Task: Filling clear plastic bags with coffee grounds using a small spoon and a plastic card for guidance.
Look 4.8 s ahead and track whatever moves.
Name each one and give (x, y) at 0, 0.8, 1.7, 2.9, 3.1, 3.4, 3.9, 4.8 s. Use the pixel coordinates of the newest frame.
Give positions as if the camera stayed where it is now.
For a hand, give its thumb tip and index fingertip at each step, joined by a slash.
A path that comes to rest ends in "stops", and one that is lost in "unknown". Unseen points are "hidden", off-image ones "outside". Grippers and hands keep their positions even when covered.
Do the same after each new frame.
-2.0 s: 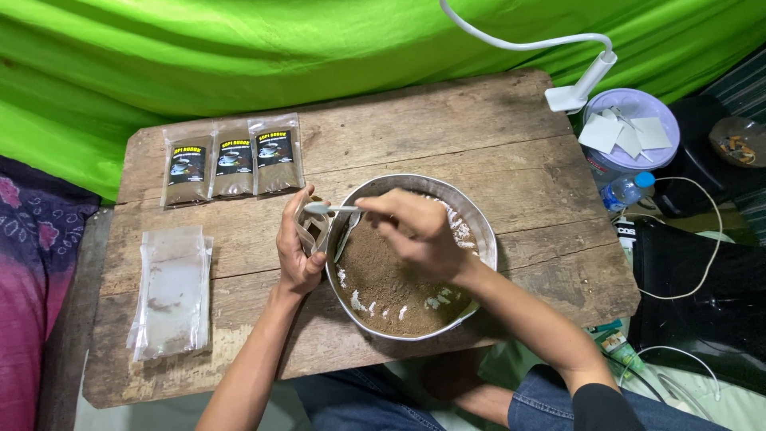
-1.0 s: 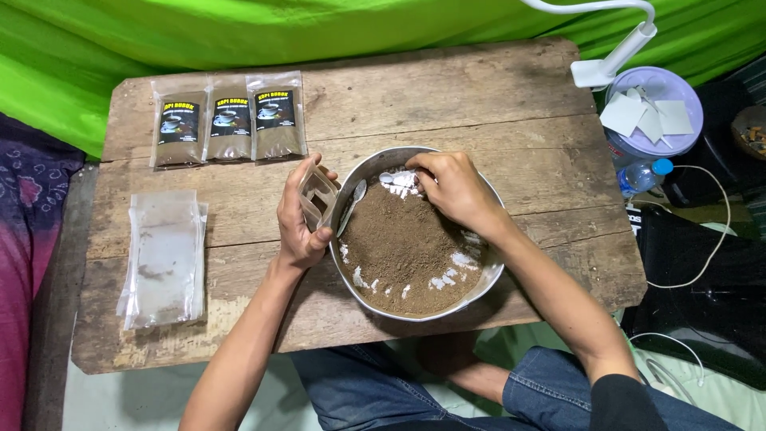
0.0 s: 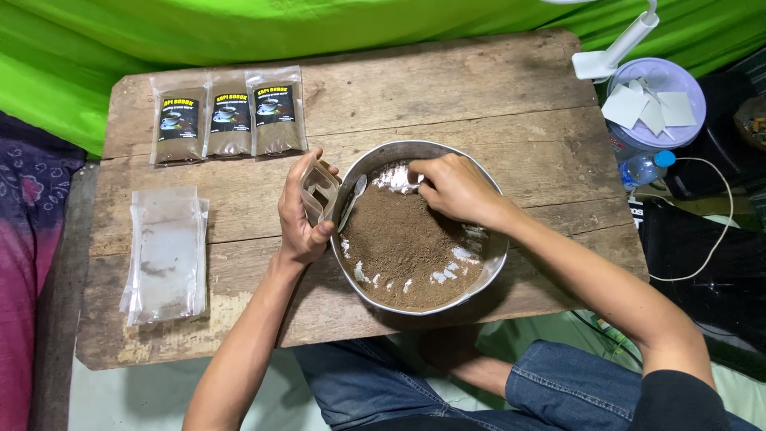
small white plastic spoon: (413, 178) (421, 202) (413, 200) (336, 187) (336, 190) (333, 195) (425, 186) (429, 192)
right hand: (428, 185)/(412, 175) (441, 205)/(427, 191) (443, 196)/(432, 196) (384, 199)/(357, 187) (385, 200)/(358, 190) (383, 203)/(354, 201) (449, 179)/(434, 173) (456, 192)/(439, 188)

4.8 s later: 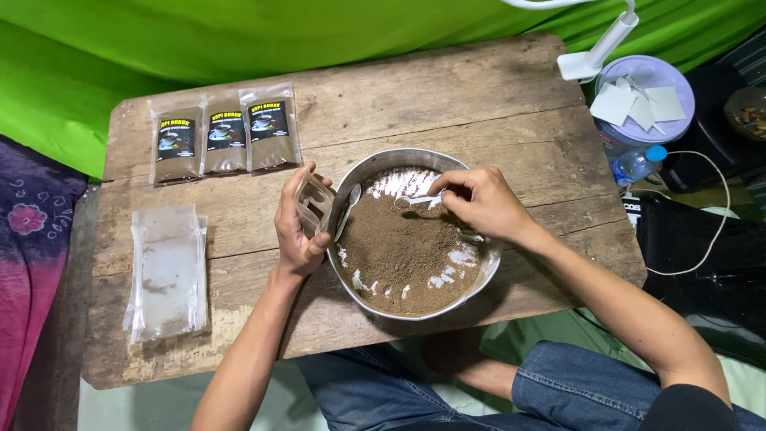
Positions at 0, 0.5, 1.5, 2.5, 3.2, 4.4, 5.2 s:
small white plastic spoon: (421, 200) (399, 196) (328, 196) (327, 197) (326, 196) (412, 217) (416, 203)
right hand: (448, 199)/(431, 195) (434, 191)/(418, 187) (370, 204)/(350, 194) (373, 207)/(344, 196) (373, 207)/(347, 201) (432, 215)/(418, 202) (443, 203)/(425, 200)

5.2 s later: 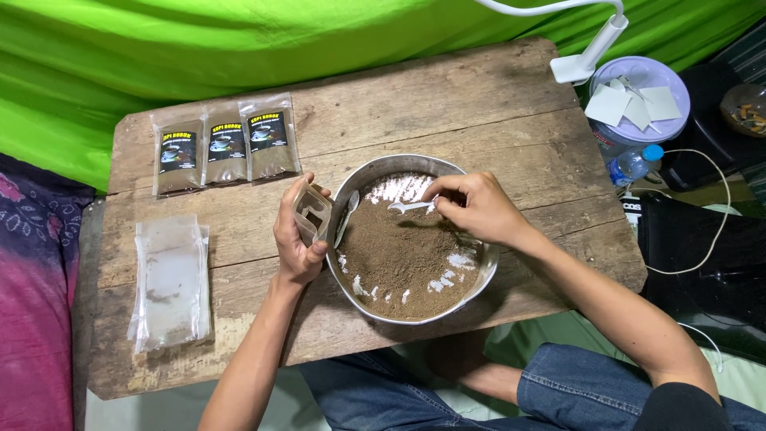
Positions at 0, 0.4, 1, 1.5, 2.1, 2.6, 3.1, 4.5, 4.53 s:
small white plastic spoon: (414, 206) (409, 208) (409, 209) (407, 210) (378, 195) (327, 204) (403, 195) (405, 202) (402, 202)
right hand: (440, 205)/(424, 203) (435, 205)/(420, 204) (435, 206)/(420, 206) (435, 202)/(419, 201) (414, 191)/(397, 183) (368, 213)/(347, 204) (431, 194)/(415, 188) stops

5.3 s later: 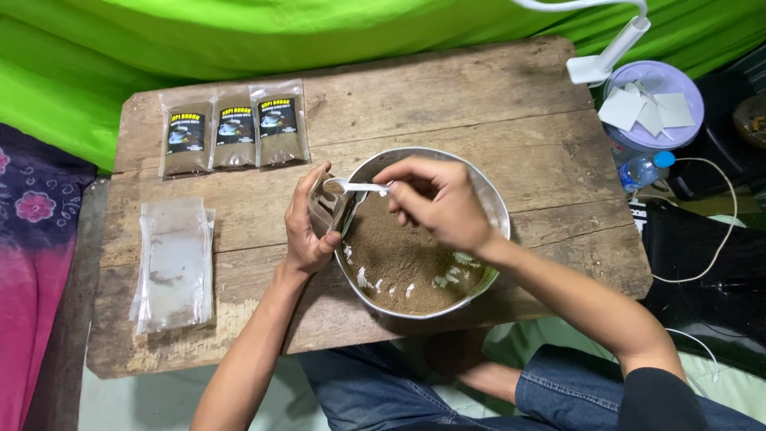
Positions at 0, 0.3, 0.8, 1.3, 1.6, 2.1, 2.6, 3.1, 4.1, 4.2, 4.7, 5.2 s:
small white plastic spoon: (358, 187) (340, 192) (372, 175) (420, 210) (425, 202) (413, 193) (367, 191) (346, 194) (418, 180) (419, 183) (416, 211) (423, 197)
left hand: (342, 240)/(324, 162) (343, 241)/(326, 165) (339, 238)/(322, 164) (342, 237)/(325, 165) (342, 237)/(322, 164) (341, 239)/(323, 163) (344, 241)/(322, 162) (356, 246)/(328, 167) (352, 237)/(327, 165) stops
right hand: (394, 185)/(376, 176) (376, 207)/(359, 195) (416, 197)/(397, 183) (441, 211)/(430, 203) (450, 202)/(437, 201) (447, 190)/(429, 184) (402, 190)/(384, 179) (382, 203)/(367, 196) (449, 185)/(432, 178) (450, 189)/(433, 182) (439, 214)/(428, 201) (449, 197)/(433, 195)

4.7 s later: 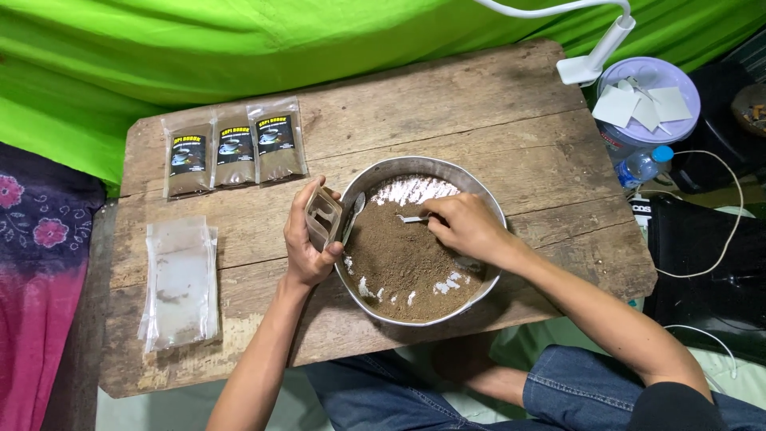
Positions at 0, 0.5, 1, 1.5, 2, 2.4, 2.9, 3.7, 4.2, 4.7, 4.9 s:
small white plastic spoon: (413, 219) (419, 205) (411, 201) (395, 200) (357, 203) (334, 209) (363, 189) (410, 218) (419, 205) (421, 210) (415, 215)
right hand: (436, 221)/(425, 209) (444, 204)/(429, 203) (442, 198)/(428, 192) (429, 193)/(414, 188) (392, 197)/(374, 191) (374, 218)/(354, 208) (406, 206)/(386, 193) (436, 217)/(424, 212) (445, 201)/(430, 200) (441, 206)/(428, 205) (440, 218)/(428, 214)

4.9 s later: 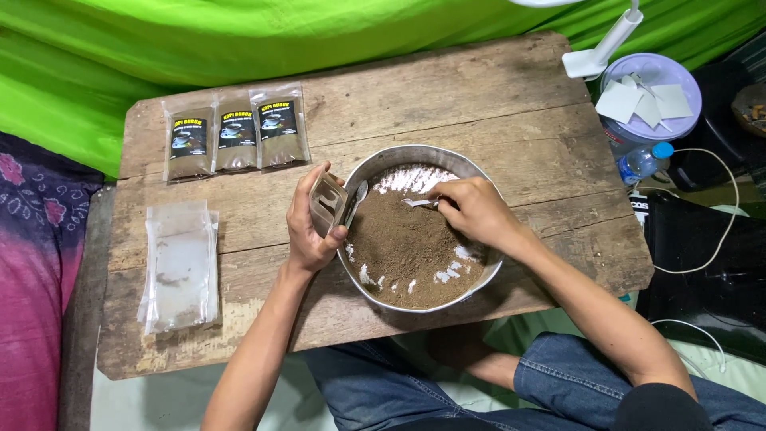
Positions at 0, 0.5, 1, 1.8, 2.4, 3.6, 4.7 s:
small white plastic spoon: (420, 202) (426, 195) (423, 194) (418, 194) (409, 191) (418, 187) (382, 180)
right hand: (445, 205)/(433, 201) (450, 195)/(435, 192) (452, 190)/(438, 187) (443, 190)/(433, 184) (439, 187)/(427, 181) (447, 184)/(432, 178) (420, 181)/(400, 173)

